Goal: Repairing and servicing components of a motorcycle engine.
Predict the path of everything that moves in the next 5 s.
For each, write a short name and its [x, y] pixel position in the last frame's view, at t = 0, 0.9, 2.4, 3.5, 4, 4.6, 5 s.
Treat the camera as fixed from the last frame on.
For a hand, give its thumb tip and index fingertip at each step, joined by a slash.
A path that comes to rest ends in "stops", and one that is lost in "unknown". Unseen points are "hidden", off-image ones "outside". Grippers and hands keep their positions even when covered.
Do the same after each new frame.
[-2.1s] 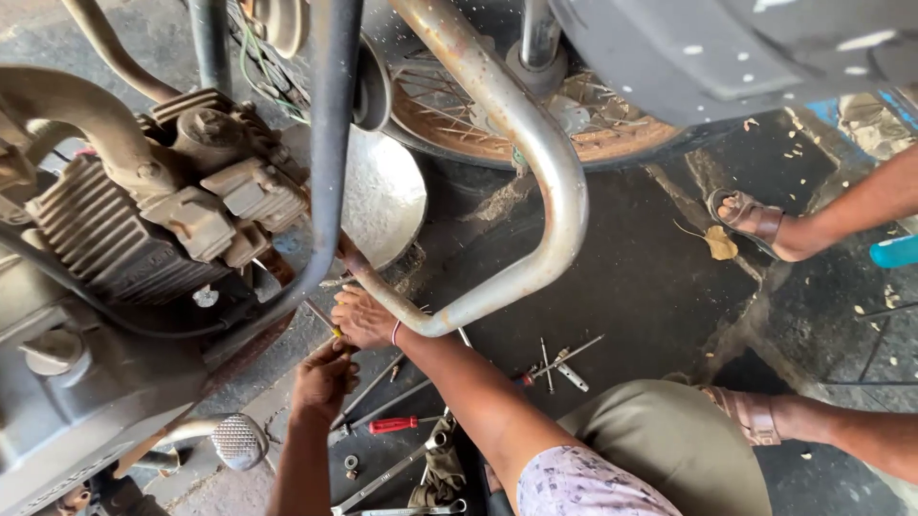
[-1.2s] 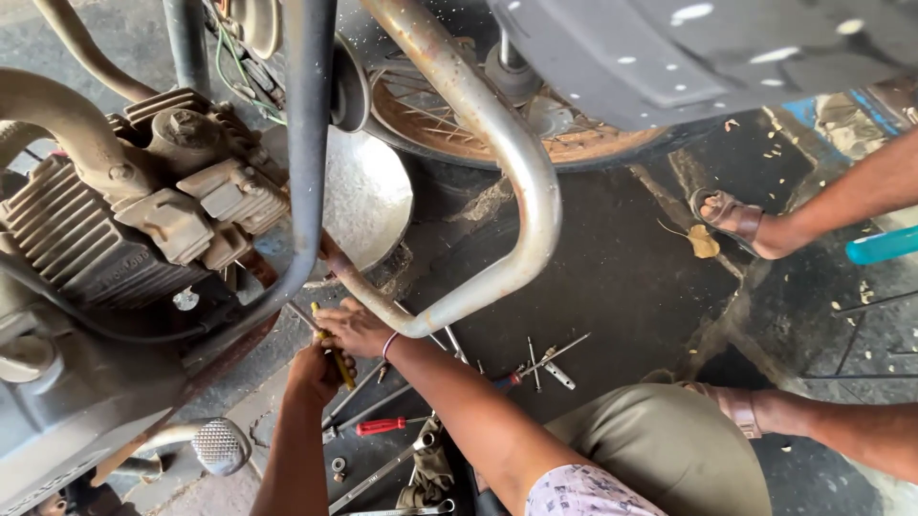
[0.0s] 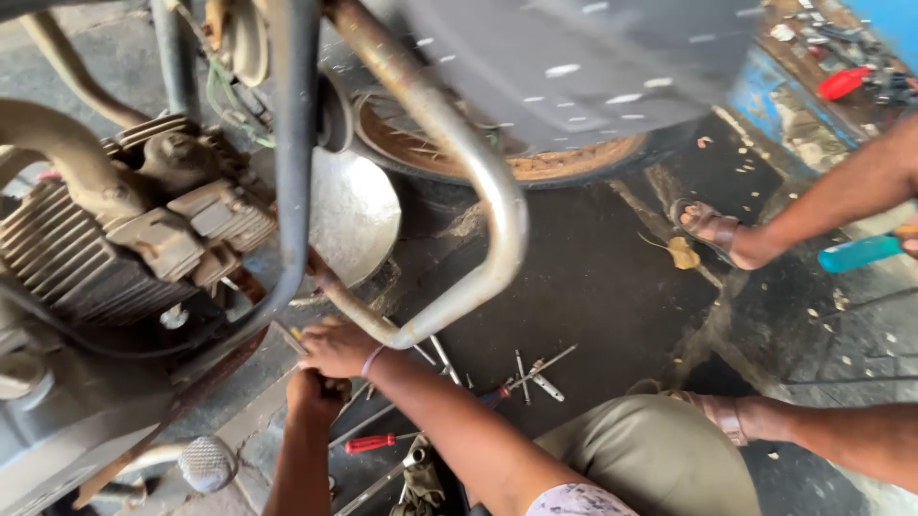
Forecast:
yellow-handled T socket wrench: [301, 344] [307, 359] [310, 366] [317, 396] [323, 373] [322, 389] [307, 391]
left hand: [310, 354]/[322, 353] [307, 366]/[309, 362] [288, 348]/[285, 345] [292, 358]/[293, 345] [299, 353]/[300, 343] [287, 356]/[291, 344] [289, 349]/[291, 339]
right hand: [307, 364]/[317, 348] [302, 370]/[315, 353] [316, 380]/[332, 376] [302, 376]/[310, 363] [323, 385]/[331, 383] [326, 389]/[324, 364] [314, 398]/[315, 367]

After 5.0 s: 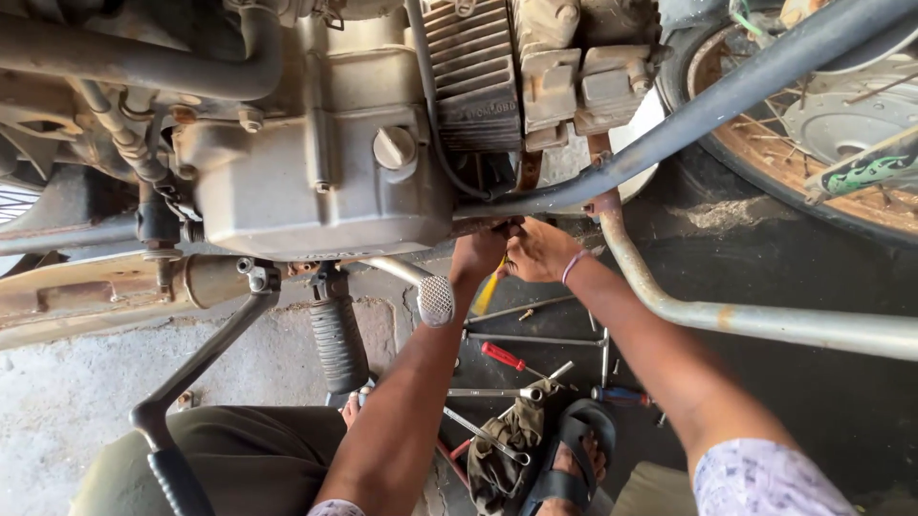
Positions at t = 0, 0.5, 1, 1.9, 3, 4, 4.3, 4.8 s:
right hand: [497, 283]/[512, 257] [497, 258]/[499, 237] [503, 275]/[521, 255] [501, 279]/[512, 258] [490, 283]/[504, 265] [481, 282]/[506, 275] [491, 268]/[504, 265] [489, 282]/[505, 269]

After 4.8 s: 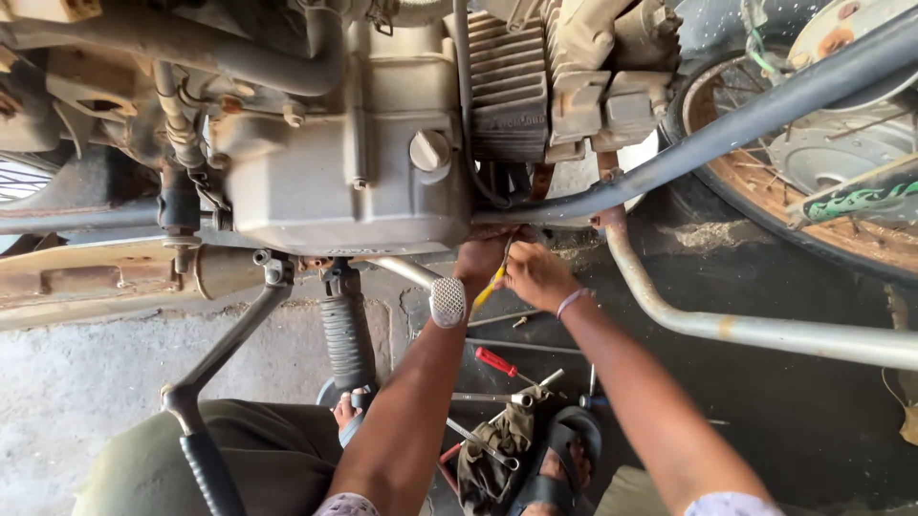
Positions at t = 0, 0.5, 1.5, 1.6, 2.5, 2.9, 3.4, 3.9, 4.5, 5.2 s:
yellow-handled T socket wrench: [499, 272] [497, 277] [500, 301] [499, 296] [491, 301] [510, 302] [512, 263] [522, 263] [504, 294] [509, 259]
left hand: [517, 228]/[522, 226] [520, 235]/[528, 231] [514, 211]/[517, 213] [515, 214]/[517, 216] [520, 212]/[523, 220] [520, 213]/[523, 219] [520, 215]/[516, 214] [513, 214]/[508, 214] [529, 218]/[523, 213] [523, 215]/[514, 211]
right hand: [494, 289]/[510, 277] [493, 287]/[499, 273] [498, 275]/[507, 252] [498, 278]/[502, 251] [499, 284]/[500, 274] [498, 288]/[497, 264] [500, 280]/[507, 273] [501, 289]/[501, 261] [508, 253]/[510, 250] [508, 245]/[512, 250]

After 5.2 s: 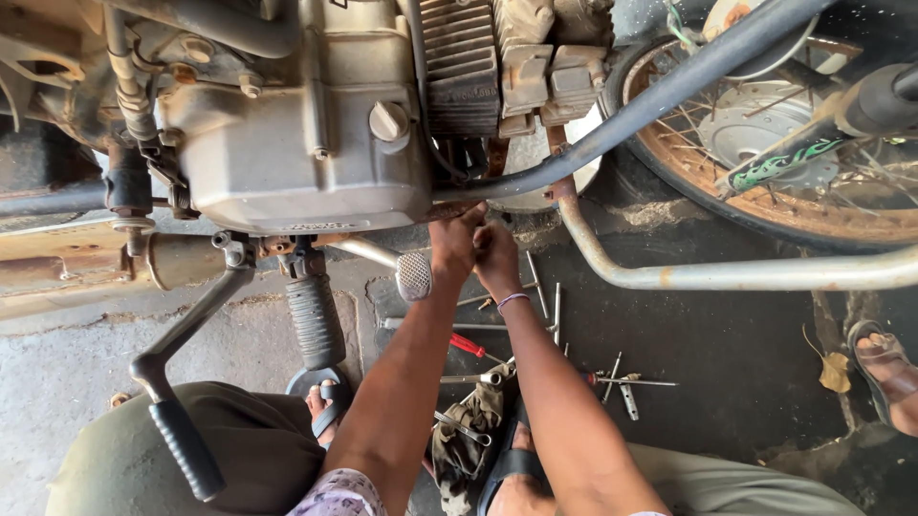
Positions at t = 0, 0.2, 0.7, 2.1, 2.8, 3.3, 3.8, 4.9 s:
yellow-handled T socket wrench: [476, 254] [457, 267] [481, 244] [479, 391] [457, 394] [414, 479] stops
orange paper cup of tea: hidden hidden hidden hidden outside outside outside [642, 368]
left hand: [486, 209]/[478, 205] [480, 205]/[479, 203] [478, 197]/[479, 199] [503, 257]/[496, 261] [540, 393]/[580, 337] outside outside outside
right hand: [474, 240]/[479, 245] [466, 243]/[462, 234] [468, 242]/[469, 238] [480, 424]/[484, 425] [476, 358]/[466, 354] outside/[216, 507] unknown

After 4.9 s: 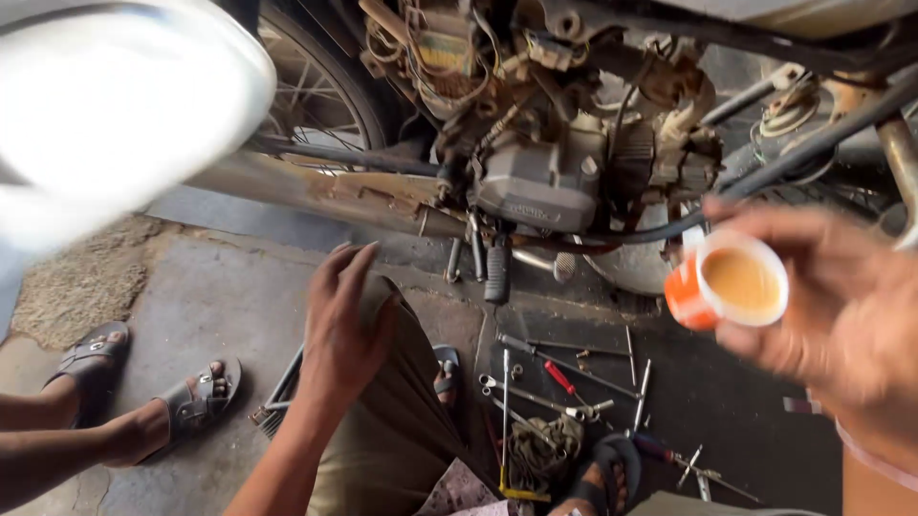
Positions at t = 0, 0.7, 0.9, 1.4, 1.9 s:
orange paper cup of tea: [726, 284] [764, 453] [751, 455] [722, 454] [799, 499]
kick-start lever with rubber grip: [476, 247] [524, 203] [537, 209] stops
left hand: [394, 297]/[370, 244] [532, 258]/[539, 225] [441, 176]/[435, 158] [292, 137]/[278, 122] [274, 140]/[268, 127]
right hand: [727, 344]/[729, 247] [774, 490]/[773, 419] [769, 487]/[773, 416] [764, 485]/[765, 414] outside/[816, 457]

